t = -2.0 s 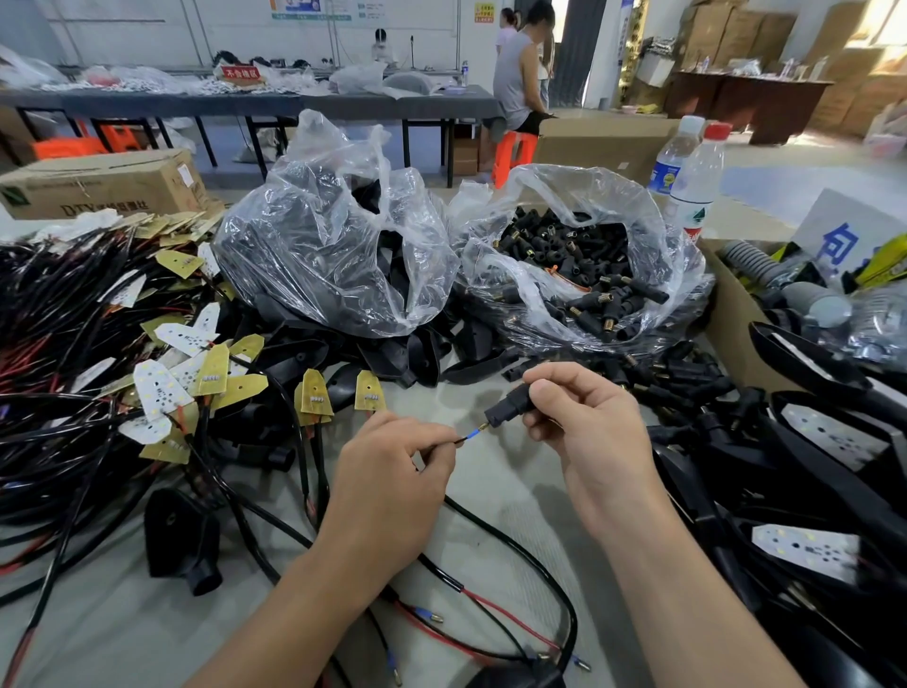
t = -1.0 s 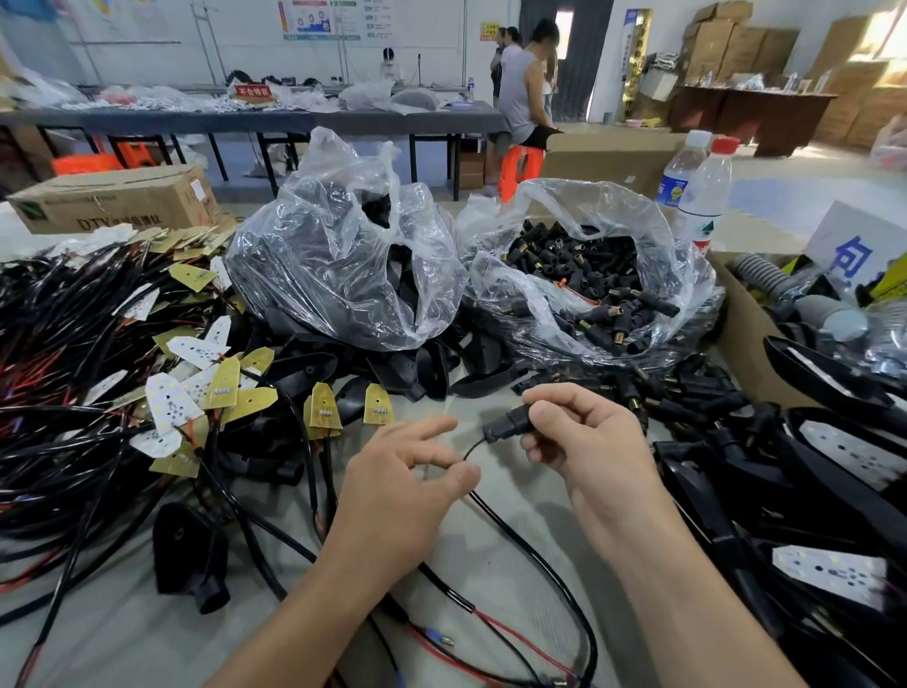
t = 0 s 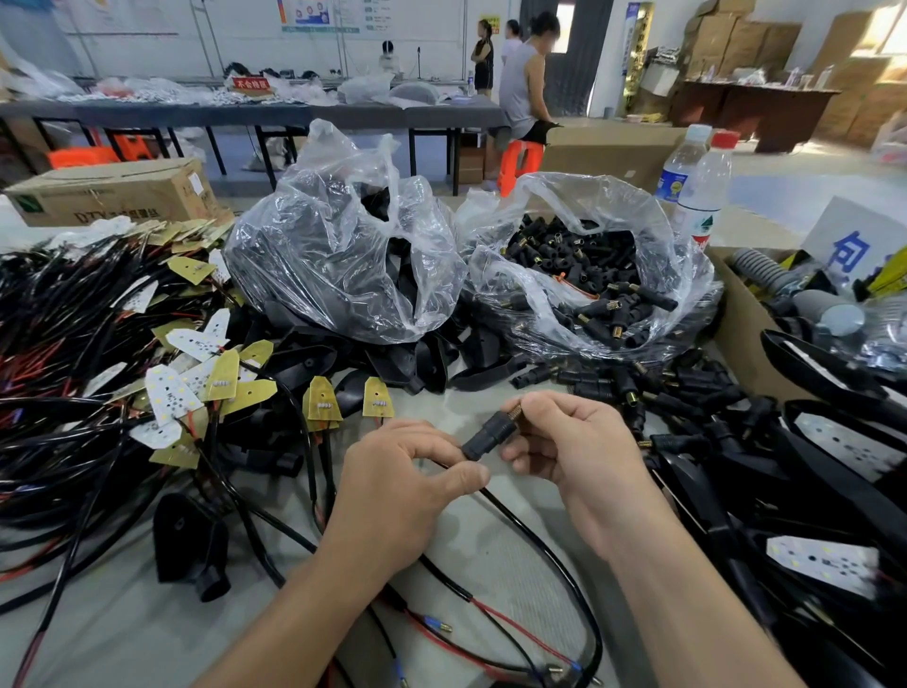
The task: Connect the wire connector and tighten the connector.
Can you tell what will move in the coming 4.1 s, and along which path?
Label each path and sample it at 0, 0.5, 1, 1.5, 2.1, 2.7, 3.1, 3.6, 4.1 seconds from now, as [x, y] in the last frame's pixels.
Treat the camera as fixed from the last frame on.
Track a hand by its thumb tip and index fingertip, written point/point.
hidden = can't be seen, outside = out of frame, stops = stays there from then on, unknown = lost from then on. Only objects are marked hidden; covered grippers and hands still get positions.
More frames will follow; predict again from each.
black rubber connector stem with brass thread: [490, 434] [488, 438] [504, 446] [477, 431] [482, 437] [460, 435] [435, 420] [440, 422] [446, 438]
black cable with LED board and red and black leads: [541, 548] [540, 551] [544, 563] [542, 542] [544, 549] [538, 535] [548, 546] [545, 563] [563, 590]
left hand: [488, 474]/[472, 468] [492, 471]/[482, 412] [500, 472]/[513, 440] [486, 457]/[501, 430] [500, 466]/[503, 425] [468, 454]/[471, 421] [443, 433]/[441, 403] [452, 440]/[451, 413] [415, 396]/[471, 413]
right hand: [521, 401]/[500, 415] [522, 404]/[511, 421] [548, 386]/[534, 405] [486, 419]/[459, 419] [503, 430]/[515, 386] [517, 403]/[535, 379] [468, 465]/[455, 448] [459, 448]/[464, 451] [473, 436]/[477, 437]

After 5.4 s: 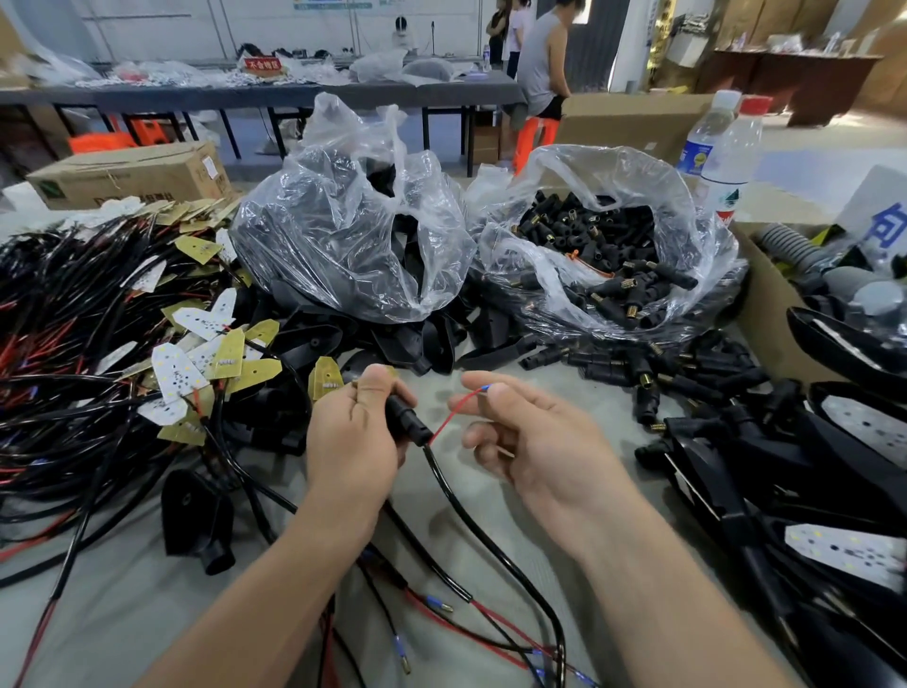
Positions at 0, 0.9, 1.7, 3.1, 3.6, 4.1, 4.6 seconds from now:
black rubber connector stem with brass thread: [405, 420] [417, 432] [404, 422] [399, 422] [412, 437] [419, 433] [408, 438]
black cable with LED board and red and black leads: [499, 552] [493, 555] [493, 558] [488, 544] [494, 558] [505, 550] [477, 563]
left hand: [372, 358]/[415, 406] [374, 369]/[415, 399] [348, 367]/[395, 410] [356, 372]/[402, 378] [369, 378]/[404, 430] [377, 373]/[425, 392] [367, 383]/[412, 391]
right hand: [483, 393]/[459, 387] [449, 469]/[478, 480] [429, 452]/[441, 474] [419, 434]/[442, 447] [422, 465]/[439, 468] [442, 454]/[437, 452] [411, 462]/[437, 473]

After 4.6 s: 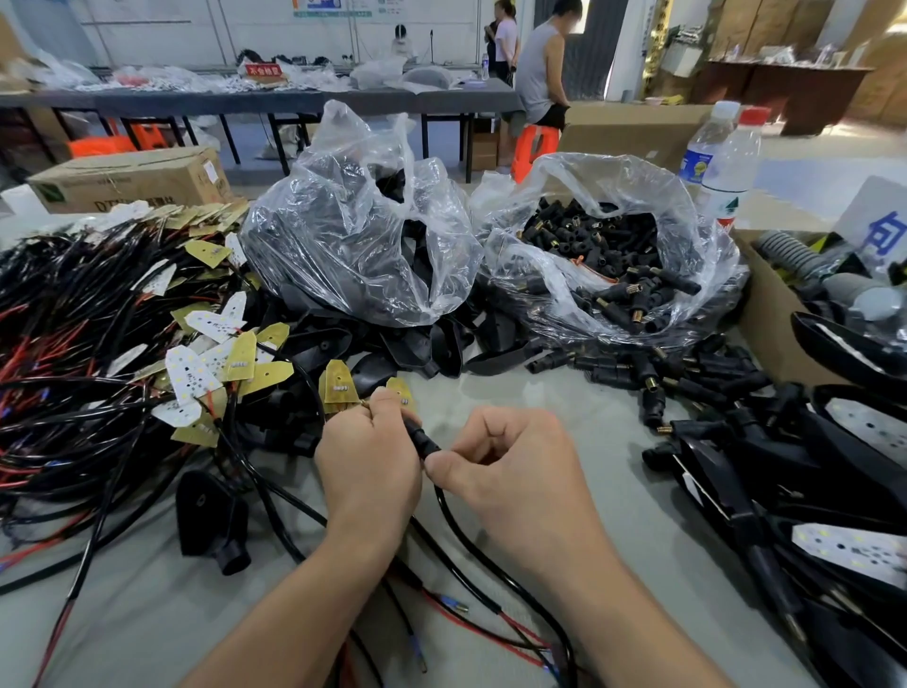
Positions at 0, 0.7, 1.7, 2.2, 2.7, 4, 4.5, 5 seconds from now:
black rubber connector stem with brass thread: [419, 440] [423, 446] [417, 431] [420, 436] [426, 430] [437, 415] [429, 429] [450, 414]
black cable with LED board and red and black leads: [490, 563] [500, 570] [496, 558] [496, 564] [499, 563] [566, 612] [552, 582] [562, 565]
left hand: [379, 386]/[425, 394] [395, 388]/[392, 448] [397, 400]/[402, 440] [395, 375]/[395, 437] [407, 367]/[421, 427] [418, 367]/[445, 374] [410, 352]/[433, 381] [422, 373]/[439, 388]
right hand: [425, 463]/[451, 474] [424, 481]/[454, 485] [429, 462]/[450, 462] [422, 451]/[438, 465] [437, 445]/[419, 494] [440, 436]/[451, 451] [435, 461]/[461, 517] [456, 450]/[473, 473]

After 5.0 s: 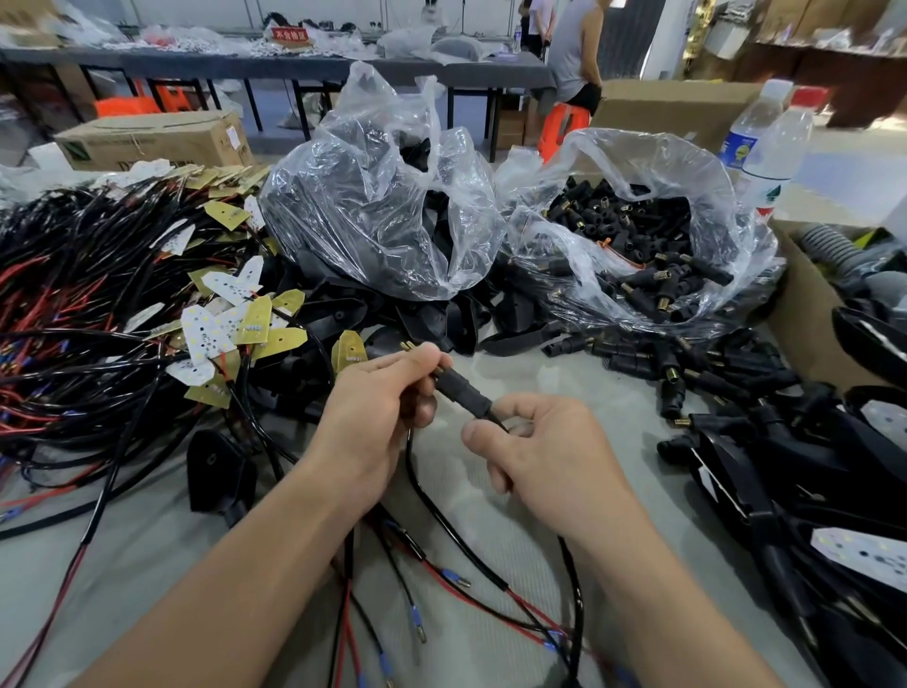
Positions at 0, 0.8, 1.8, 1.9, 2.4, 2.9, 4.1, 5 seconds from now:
black rubber connector stem with brass thread: [461, 392] [449, 398] [448, 380] [443, 390] [476, 395] [475, 453] [581, 359] [567, 374]
black cable with LED board and red and black leads: [565, 550] [583, 562] [557, 525] [565, 531] [566, 538] [429, 396] [632, 314] [639, 355]
black plastic lamp housing: hidden [549, 651] [523, 650] [528, 643] [528, 649] [506, 653] [506, 421] [479, 400]
left hand: [435, 349]/[452, 365] [448, 353]/[450, 378] [428, 343]/[434, 368] [428, 354]/[442, 375] [458, 353]/[489, 378] [389, 326]/[418, 363] [507, 425]/[531, 398] [485, 393]/[513, 378]
right hand: [465, 428]/[482, 452] [495, 429]/[497, 451] [494, 393]/[493, 417] [489, 401]/[488, 421] [496, 373]/[498, 414] [445, 432]/[457, 498] [556, 375]/[549, 361] [565, 380]/[584, 368]

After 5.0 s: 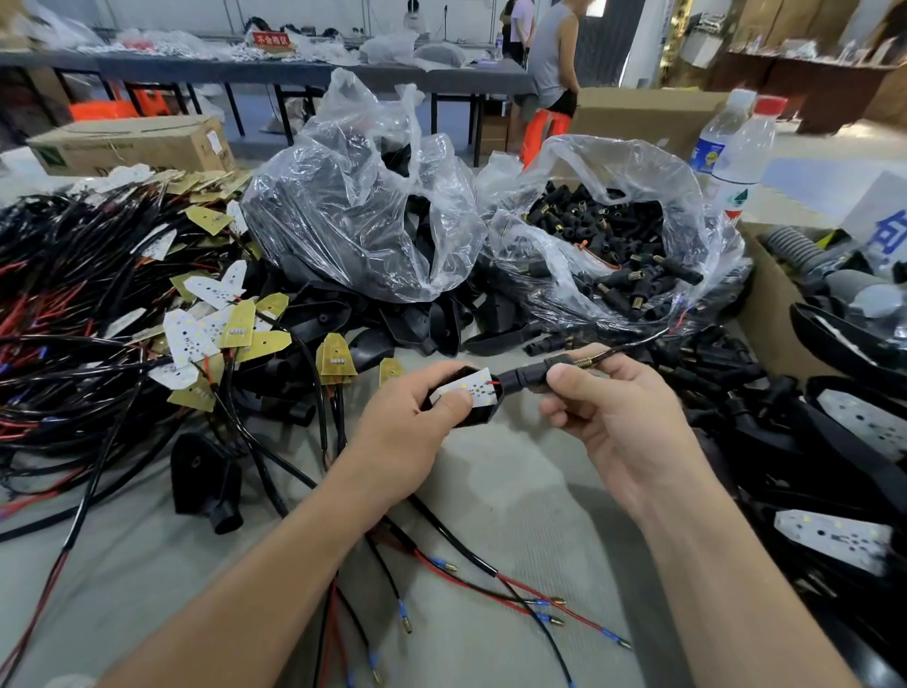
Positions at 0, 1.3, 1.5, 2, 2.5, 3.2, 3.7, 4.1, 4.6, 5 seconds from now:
black rubber connector stem with brass thread: [546, 370] [527, 391] [536, 381] [532, 392] [529, 385] [509, 392] [537, 370] [526, 365] [526, 362] [641, 368]
black cable with LED board and red and black leads: [612, 350] [613, 363] [620, 354] [653, 328] [640, 353] [587, 353] [626, 348] [605, 349] [612, 341] [780, 370]
black plastic lamp housing: [462, 397] [454, 406] [452, 401] [447, 409] [443, 399] [444, 407] [466, 382] [452, 366] [446, 368] [528, 383]
left hand: [467, 389]/[494, 375] [463, 405]/[482, 381] [457, 396]/[480, 364] [453, 404]/[474, 382] [458, 396]/[472, 371] [463, 406]/[484, 379] [456, 368]/[445, 364] [443, 354]/[437, 346] [448, 368]/[454, 356] [528, 382]/[545, 420]
right hand: [544, 375]/[561, 363] [537, 400]/[560, 390] [530, 404]/[549, 384] [534, 418]/[541, 392] [528, 404]/[530, 390] [499, 388]/[508, 399] [534, 362]/[529, 391] [520, 359]/[523, 391] [516, 357]/[522, 383] [596, 361]/[643, 419]

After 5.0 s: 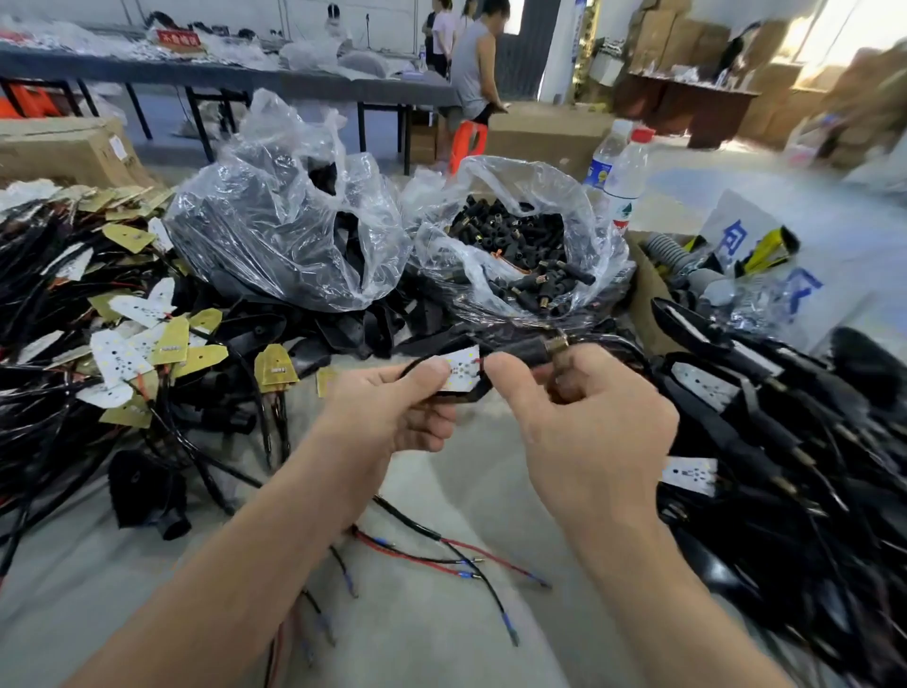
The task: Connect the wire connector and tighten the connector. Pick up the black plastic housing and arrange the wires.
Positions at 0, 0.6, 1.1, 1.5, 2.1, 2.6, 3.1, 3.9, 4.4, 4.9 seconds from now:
black rubber connector stem with brass thread: [527, 350] [794, 348] [779, 357] [780, 381] hidden hidden hidden hidden hidden hidden
black cable with LED board and red and black leads: [624, 345] outside [904, 405] hidden hidden hidden hidden hidden hidden hidden
black plastic lamp housing: [451, 373] [617, 326] [668, 340] [681, 346] stops
black cable with yellow-backed LED board: [397, 514] [397, 514] [397, 514] [397, 514] [356, 481] [473, 409] [479, 359] [510, 351] [517, 357] [547, 333]
black plastic lamp housing: hidden hidden hidden hidden hidden hidden [352, 325] [380, 346] [445, 414] [433, 417]
left hand: [446, 370]/[463, 400] [614, 290]/[615, 322] [652, 311]/[632, 314] [542, 389]/[568, 382] [295, 388]/[267, 351] [405, 350]/[405, 315] [465, 391]/[474, 414] [396, 351]/[387, 353] [416, 436]/[416, 427] [397, 436]/[407, 392]
right hand: [495, 348]/[537, 392] [776, 378]/[789, 316] outside/[873, 405] [634, 444]/[612, 402] [334, 426]/[354, 419] [442, 355]/[432, 372] [469, 374]/[456, 369] [500, 338]/[498, 340] [517, 336]/[509, 344] [528, 342]/[535, 332]

